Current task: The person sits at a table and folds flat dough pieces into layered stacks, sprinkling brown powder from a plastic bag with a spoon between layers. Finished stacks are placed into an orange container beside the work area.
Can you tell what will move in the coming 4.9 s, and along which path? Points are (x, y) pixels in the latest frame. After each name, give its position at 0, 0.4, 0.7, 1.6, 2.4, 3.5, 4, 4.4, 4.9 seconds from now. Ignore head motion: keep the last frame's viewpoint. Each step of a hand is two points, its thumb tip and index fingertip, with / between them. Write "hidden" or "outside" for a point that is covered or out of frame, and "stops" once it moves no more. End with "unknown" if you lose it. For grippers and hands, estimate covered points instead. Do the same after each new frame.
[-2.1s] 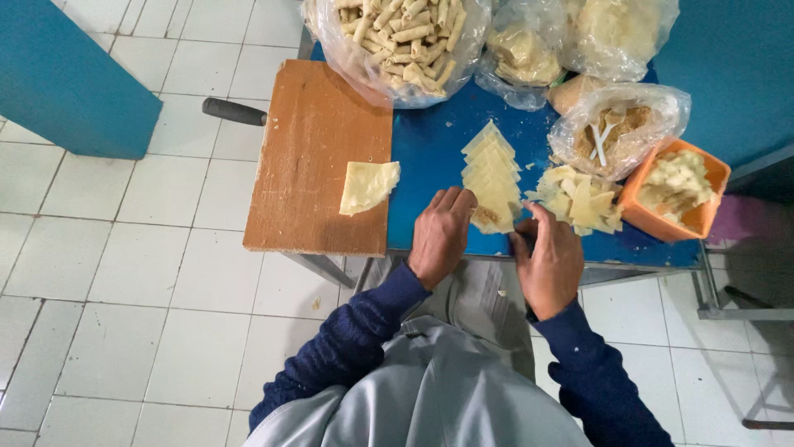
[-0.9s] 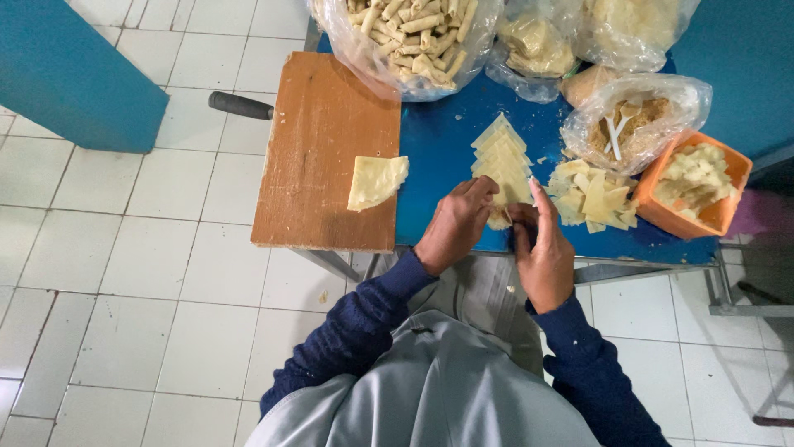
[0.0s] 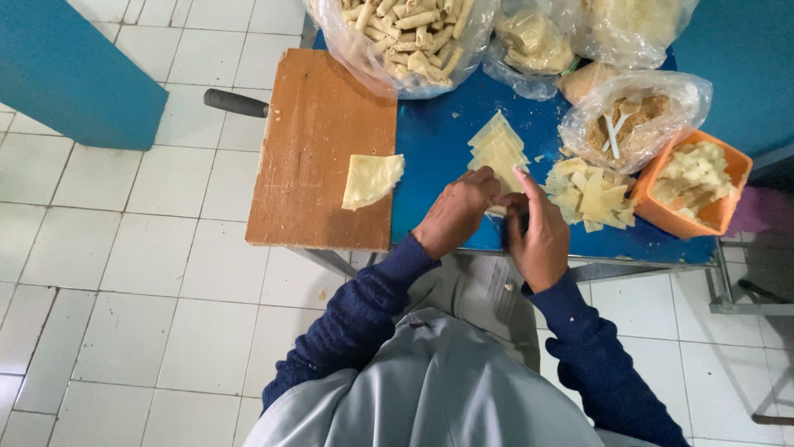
white plastic spoon: (612, 135) (612, 135) (612, 135) (612, 135) (612, 135) (612, 135) (612, 135) (612, 135) (632, 126)
thin pale dough wrapper: (499, 207) (496, 207) (499, 203) (499, 200) (503, 199) (517, 60) hidden hidden hidden
left hand: (489, 199)/(495, 197) (492, 203)/(490, 199) (498, 203)/(497, 199) (490, 203)/(493, 194) (491, 196)/(494, 189) (496, 230)/(506, 204) (497, 234)/(496, 198) (493, 230)/(494, 200) (489, 212)/(482, 200)
right hand: (511, 208)/(519, 167) (497, 211)/(519, 165) (503, 205)/(518, 158) (501, 205)/(522, 147) (525, 211)/(519, 170) (539, 57)/(557, 5) (545, 224)/(514, 186) (561, 228)/(550, 211) (608, 145)/(621, 134)

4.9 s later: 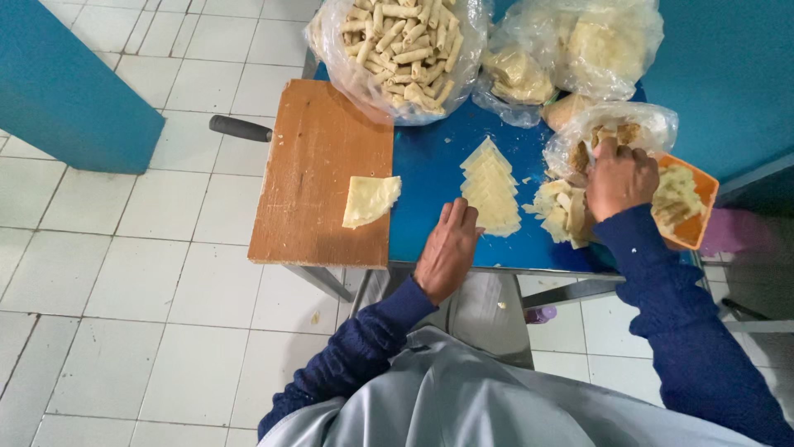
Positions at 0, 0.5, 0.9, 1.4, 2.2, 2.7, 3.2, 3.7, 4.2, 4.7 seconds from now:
white plastic spoon: (610, 151) (625, 144) (672, 146) (646, 147) (616, 159) (608, 163) (618, 164) (603, 170) (547, 206) (506, 224)
left hand: (481, 231)/(473, 220) (481, 232)/(474, 224) (480, 233)/(473, 224) (480, 233)/(473, 225) (475, 229)/(466, 217) (473, 231)/(465, 217) (474, 230)/(466, 219) (474, 227)/(466, 216) (474, 227)/(468, 216) (468, 217)/(474, 205)
right hand: (589, 169)/(601, 159) (652, 150)/(644, 145) (706, 158)/(707, 155) (667, 149)/(661, 150) (640, 179)/(638, 178) (623, 182)/(617, 172) (637, 166)/(632, 167) (618, 185)/(613, 179) (572, 224)/(566, 209) (540, 242)/(523, 226)

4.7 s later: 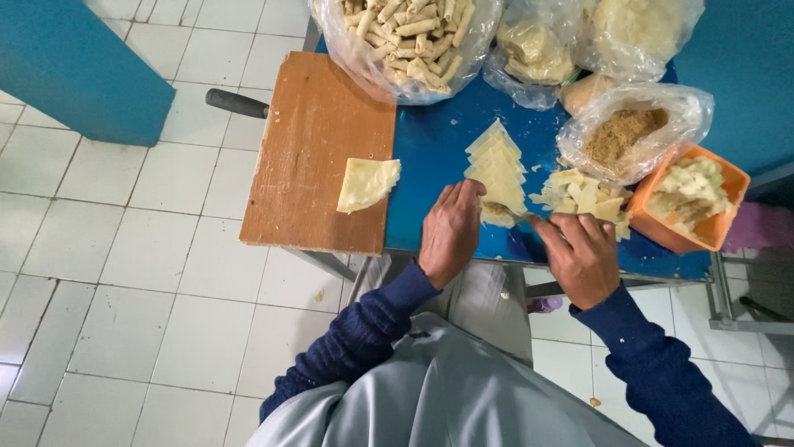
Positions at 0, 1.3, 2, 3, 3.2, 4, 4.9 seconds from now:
white plastic spoon: (512, 214) (621, 132) stops
thin pale dough wrapper: (500, 211) (499, 211) (501, 198) (502, 193) (498, 195) (509, 183) hidden
left hand: (473, 204)/(480, 192) (490, 227)/(492, 195) (485, 200)/(488, 198) (493, 191)/(490, 192) (483, 191)/(489, 188) (493, 237)/(497, 213) (497, 236)/(505, 213)
right hand: (548, 233)/(531, 216) (520, 219)/(522, 209) (514, 197)/(520, 195) (508, 197)/(508, 190) (505, 202)/(504, 194) (511, 184)/(502, 151) (658, 108)/(645, 107)

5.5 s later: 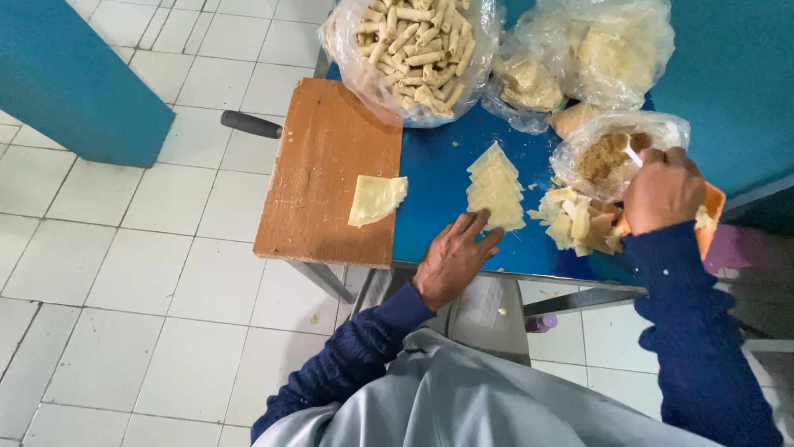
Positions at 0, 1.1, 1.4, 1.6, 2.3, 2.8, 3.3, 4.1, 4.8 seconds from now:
white plastic spoon: (631, 153) (579, 194) (518, 217) (516, 215) (581, 185) (606, 178) stops
left hand: (494, 252)/(501, 231) (477, 222)/(466, 205) (472, 219)/(463, 208) (470, 219)/(460, 208) (466, 220)/(469, 208) (476, 205)/(479, 194) (477, 208)/(481, 193) (500, 210)/(493, 210) (488, 220)/(488, 211)
right hand: (643, 172)/(647, 166) (611, 224)/(606, 208) (556, 237)/(547, 224) (555, 235)/(544, 220) (615, 219)/(610, 208) (539, 216)/(536, 211) (523, 218)/(527, 218) (510, 203)/(513, 202) (502, 216)/(503, 208)

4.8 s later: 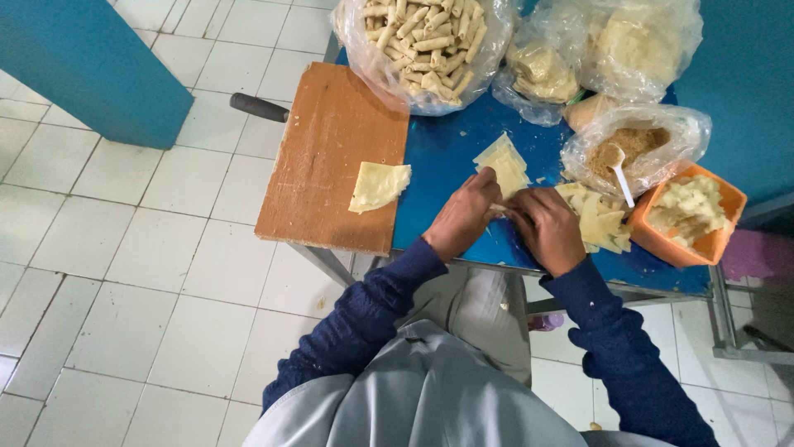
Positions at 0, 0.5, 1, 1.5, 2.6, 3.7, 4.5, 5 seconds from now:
white plastic spoon: (619, 174) (619, 174) (619, 174) (619, 174) (624, 175) (638, 168) (520, 205) (637, 149)
thin pale dough wrapper: (501, 207) (503, 198) (504, 199) (516, 185) hidden hidden hidden hidden
left hand: (495, 214)/(496, 205) (491, 198)/(494, 195) (497, 198)/(496, 194) (487, 219)/(495, 210) (491, 225)/(503, 210) (482, 209)/(480, 191) (478, 202)/(471, 195) (477, 207)/(485, 192)
right hand: (509, 210)/(511, 202) (509, 202)/(511, 196) (512, 203)/(510, 196) (525, 182)/(508, 156) (632, 167)/(638, 177) (654, 181)/(656, 172) (547, 222)/(535, 207) (606, 190)/(602, 180)

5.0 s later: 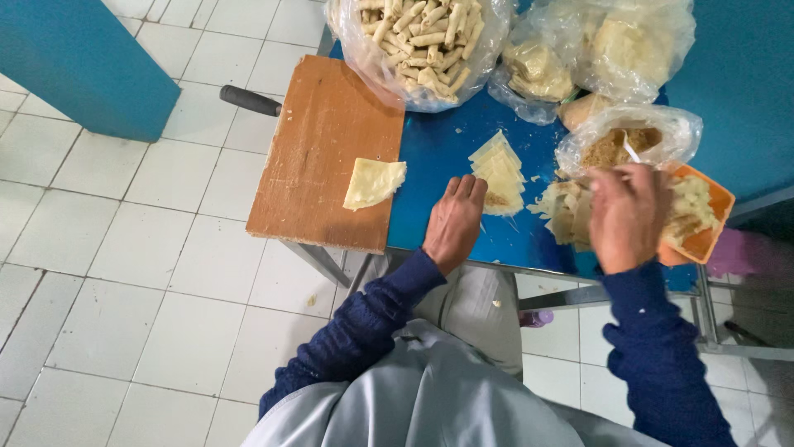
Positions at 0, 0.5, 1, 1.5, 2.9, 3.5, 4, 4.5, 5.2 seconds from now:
white plastic spoon: (629, 149) (606, 152) stops
thin pale dough wrapper: (500, 199) (499, 198) (497, 201) (500, 192) (499, 193) (495, 191) (508, 179) (499, 174) hidden
left hand: (471, 204)/(479, 190) (482, 201)/(482, 190) (488, 204)/(486, 188) (481, 197)/(489, 192) (493, 193)/(491, 192) (484, 190)/(487, 189) (478, 213)/(490, 199) (486, 217)/(494, 203) (489, 220)/(500, 201)
right hand: (598, 189)/(594, 179) (523, 206)/(530, 206) (515, 213)/(510, 200) (509, 188)/(513, 187) (503, 195)/(506, 190) (507, 198)/(503, 187) (523, 178)/(502, 150) (508, 177)/(488, 148) (616, 153)/(620, 156)

